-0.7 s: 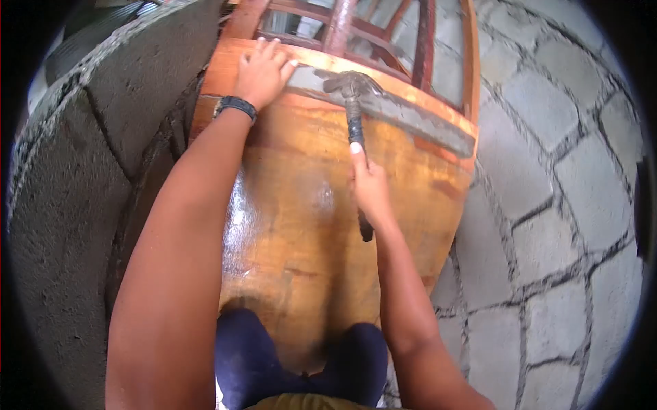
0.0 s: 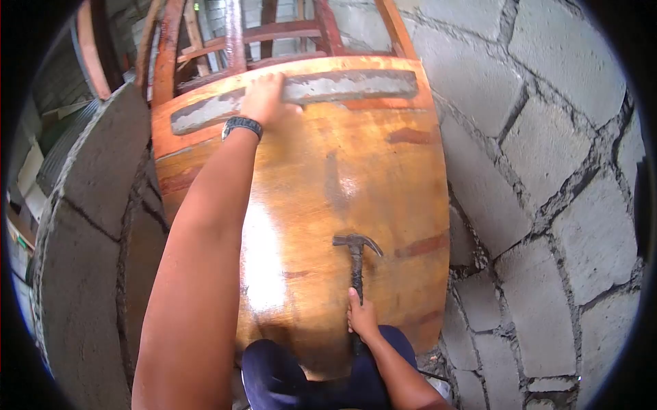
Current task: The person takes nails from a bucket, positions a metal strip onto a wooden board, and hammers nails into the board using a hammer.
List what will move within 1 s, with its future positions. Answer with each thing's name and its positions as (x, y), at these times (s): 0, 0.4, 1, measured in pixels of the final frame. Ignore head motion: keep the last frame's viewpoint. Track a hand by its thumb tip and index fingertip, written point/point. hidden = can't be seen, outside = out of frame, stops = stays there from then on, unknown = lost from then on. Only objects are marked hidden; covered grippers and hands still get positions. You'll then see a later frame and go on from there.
black-handled claw hammer: (357, 277) (363, 275) (499, 409)
left hand: (295, 110)/(283, 75) (297, 105)/(281, 78) (521, 119)/(477, 129)
right hand: (350, 289)/(351, 310) (361, 285)/(361, 312) outside

